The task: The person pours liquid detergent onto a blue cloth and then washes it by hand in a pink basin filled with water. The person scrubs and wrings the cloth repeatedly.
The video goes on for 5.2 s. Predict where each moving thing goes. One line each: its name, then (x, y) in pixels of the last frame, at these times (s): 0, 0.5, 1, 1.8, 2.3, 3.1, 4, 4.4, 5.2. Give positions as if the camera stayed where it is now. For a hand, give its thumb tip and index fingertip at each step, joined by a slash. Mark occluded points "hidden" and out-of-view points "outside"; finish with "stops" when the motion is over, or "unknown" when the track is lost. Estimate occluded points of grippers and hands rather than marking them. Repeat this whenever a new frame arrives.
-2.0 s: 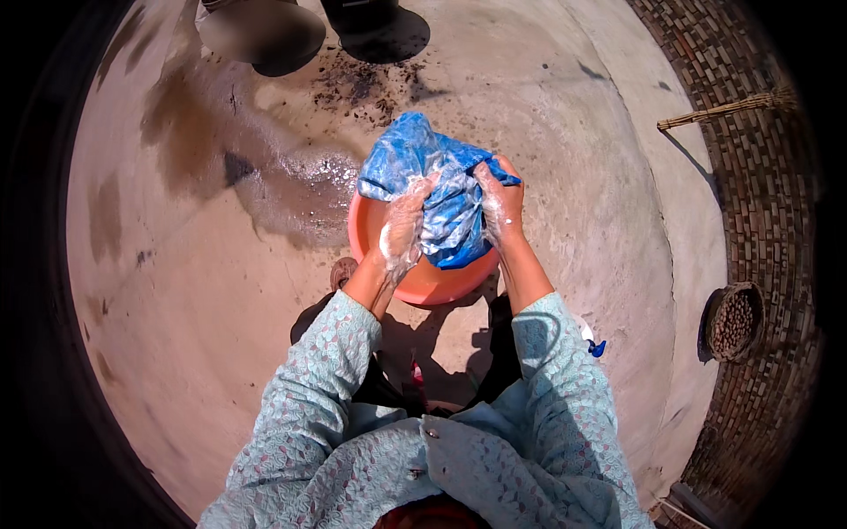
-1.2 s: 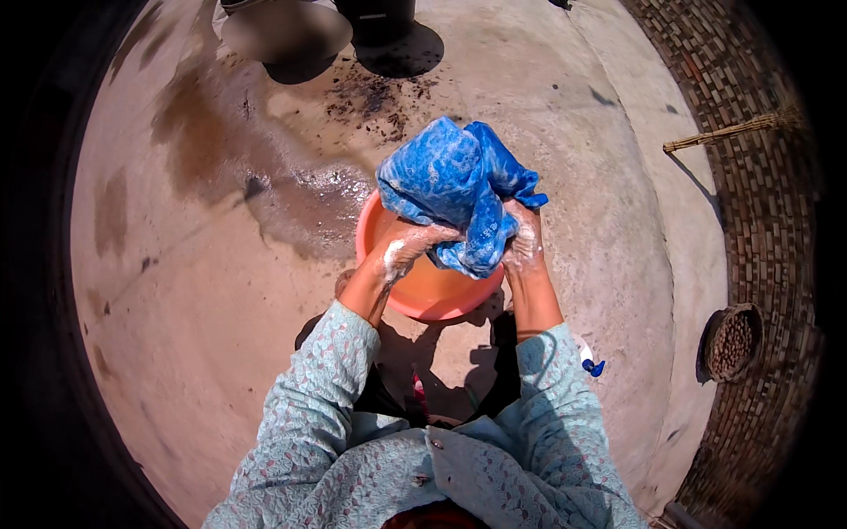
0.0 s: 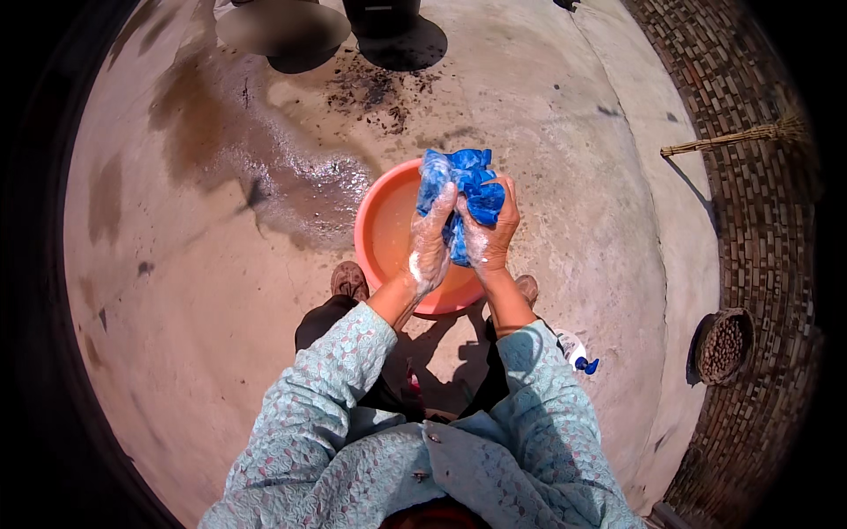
blue cloth: (462, 190) (454, 203) (448, 205) (490, 204) (481, 219) (409, 271) (472, 176) (443, 179) (486, 188)
left hand: (439, 186)/(457, 177) (431, 187)/(440, 182) (447, 193)/(453, 186) (474, 209)/(467, 181) (478, 241)/(485, 218) (426, 166)/(416, 145) (446, 177)/(453, 166) (438, 176)/(446, 171) (480, 203)/(475, 183)
right hand: (458, 199)/(477, 188) (453, 198)/(469, 174) (431, 223)/(438, 219) (503, 175)/(510, 177) (449, 220)/(461, 203) (448, 211)/(425, 200) (433, 237)/(448, 232) (438, 228)/(453, 223) (510, 174)/(517, 176)

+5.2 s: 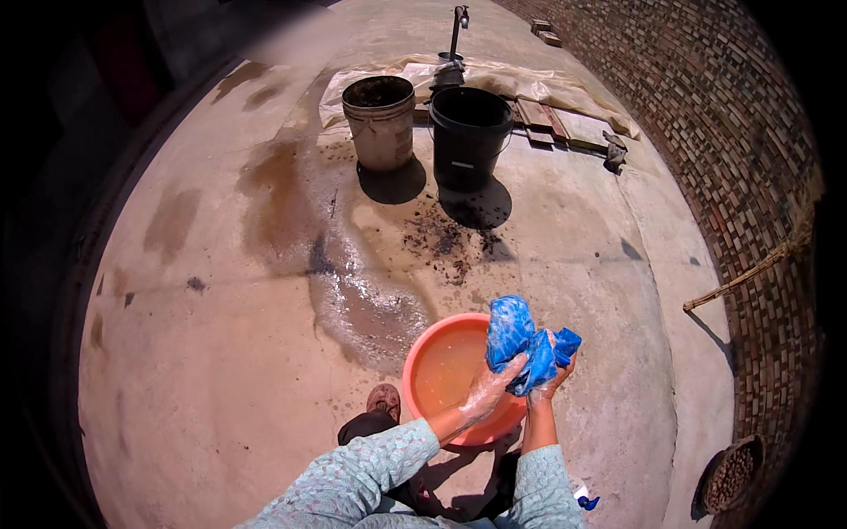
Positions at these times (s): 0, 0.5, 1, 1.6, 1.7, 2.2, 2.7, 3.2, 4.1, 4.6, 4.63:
blue cloth: (527, 345) (503, 335) (505, 342) (496, 325) (491, 328) (543, 324) (508, 341) (516, 337) (495, 339) stops
left hand: (521, 356)/(518, 341) (495, 351)/(498, 342) (502, 353)/(502, 339) (475, 313)/(496, 306) (465, 314)/(493, 309) (479, 310)/(503, 314) (492, 337)/(504, 326) (497, 350)/(503, 345) (488, 331)/(498, 330) (479, 339)/(492, 337) (483, 339)/(495, 338)
right hand: (547, 336)/(551, 338) (514, 343)/(530, 336) (512, 345)/(519, 345) (544, 339)/(519, 336) (535, 341)/(508, 335) (577, 340)/(583, 326) (479, 372)/(494, 363) (500, 360)/(527, 345) (486, 364)/(503, 351) (476, 362)/(499, 353) (485, 356)/(505, 350)

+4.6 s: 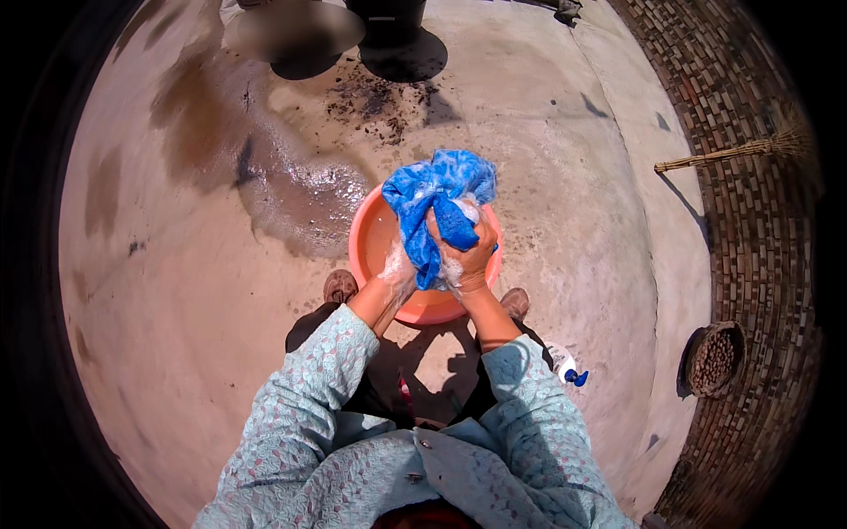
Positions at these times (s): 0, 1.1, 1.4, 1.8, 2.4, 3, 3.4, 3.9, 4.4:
blue cloth: (438, 205) (438, 188) (462, 182) (458, 213) (463, 209) (417, 210) (418, 212) (429, 226) (444, 232)
left hand: (421, 200)/(437, 197) (408, 171)/(435, 164) (415, 181)/(423, 172) (430, 199)/(436, 181) (456, 219)/(455, 201) (424, 201)/(431, 196) (415, 196)/(425, 189) (429, 203)/(433, 193) (443, 198)/(450, 186)
right hand: (425, 221)/(451, 210) (452, 206)/(463, 187) (502, 192)/(511, 174) (454, 228)/(472, 197) (465, 208)/(483, 183) (412, 241)/(427, 217) (410, 236)/(441, 199) (411, 250)/(429, 229) (439, 245)/(453, 221)

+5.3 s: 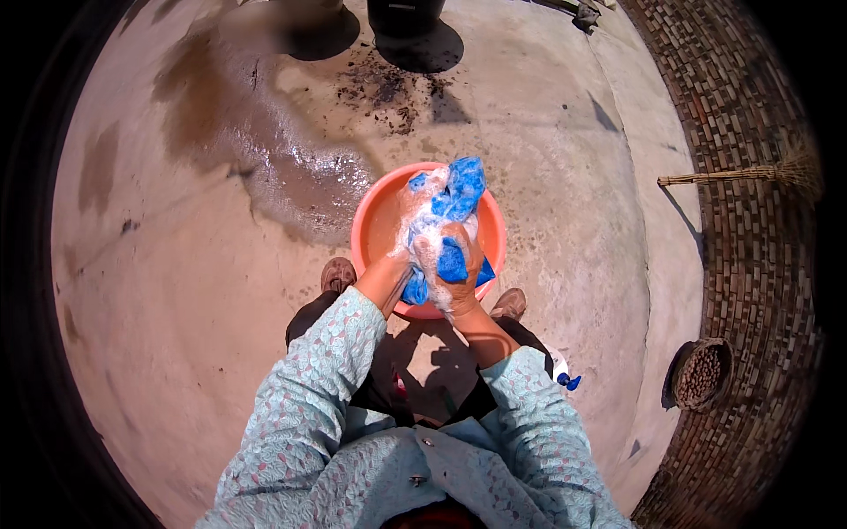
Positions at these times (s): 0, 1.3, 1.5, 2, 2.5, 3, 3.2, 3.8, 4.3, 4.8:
blue cloth: (446, 222) (472, 211) (462, 197) (501, 192) (503, 176) (480, 175) (494, 170) (493, 177) (501, 175) (519, 182)
left hand: (448, 190)/(456, 193) (448, 178)/(459, 172) (452, 177)/(459, 170) (471, 222)/(465, 187) (471, 212)/(459, 193) (396, 151)/(394, 150) (394, 160)/(403, 157) (432, 204)/(429, 155) (436, 210)/(447, 159) (468, 216)/(452, 176)
right hand: (426, 241)/(446, 221) (522, 203)/(520, 164) (494, 216)/(503, 164) (544, 190)/(536, 172) (541, 201)/(541, 173) (536, 200)/(544, 170) (552, 196)/(549, 170) (555, 194)/(563, 170) (497, 230)/(501, 196) (554, 191)/(539, 173)

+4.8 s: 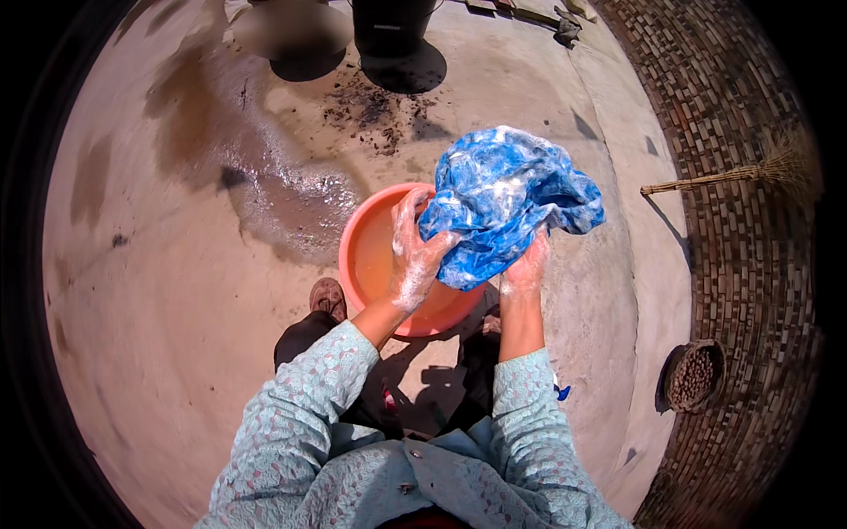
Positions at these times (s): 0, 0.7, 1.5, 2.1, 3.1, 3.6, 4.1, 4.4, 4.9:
blue cloth: (503, 202) (475, 239) (470, 252) (463, 244) (467, 236) (460, 249) (475, 255) (431, 267) (441, 249)
left hand: (454, 236)/(439, 198) (476, 244)/(472, 221) (465, 239)/(466, 229) (463, 227)/(457, 203) (458, 226)/(457, 215) (452, 237)/(453, 225) (463, 238)/(463, 228) (431, 215)/(442, 209) (415, 198)/(420, 194)
right hand: (537, 210)/(522, 193) (492, 221)/(498, 210) (473, 225)/(474, 220) (480, 223)/(487, 200) (473, 226)/(483, 214) (474, 217)/(482, 200) (470, 227)/(485, 206) (454, 249)/(462, 233) (430, 263)/(451, 222)

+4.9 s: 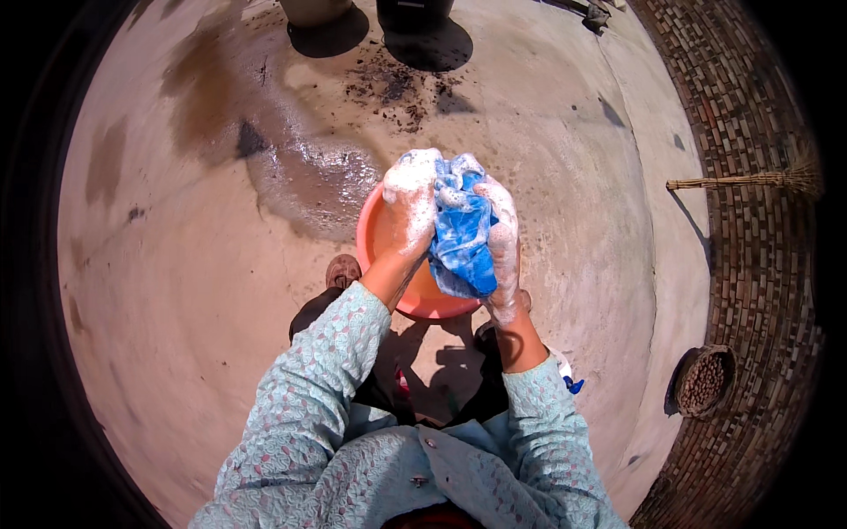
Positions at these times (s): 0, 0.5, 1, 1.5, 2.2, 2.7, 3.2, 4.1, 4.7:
blue cloth: (461, 227) (482, 255) (460, 227) (448, 234) (472, 245) (476, 217) (464, 212) (473, 235) (458, 234)
left hand: (435, 174)/(440, 169) (458, 197)/(466, 185) (458, 182)/(459, 177) (447, 189)/(452, 175) (478, 211)/(485, 195) (450, 166)/(457, 166) (447, 175)/(457, 172) (478, 218)/(480, 210) (458, 199)/(465, 199)
right hand: (448, 242)/(472, 200) (509, 214)/(490, 205) (501, 232)/(478, 197) (451, 223)/(471, 208) (497, 198)/(499, 186) (522, 205)/(510, 182) (478, 205)/(484, 173) (499, 194)/(497, 190) (469, 212)/(481, 203)

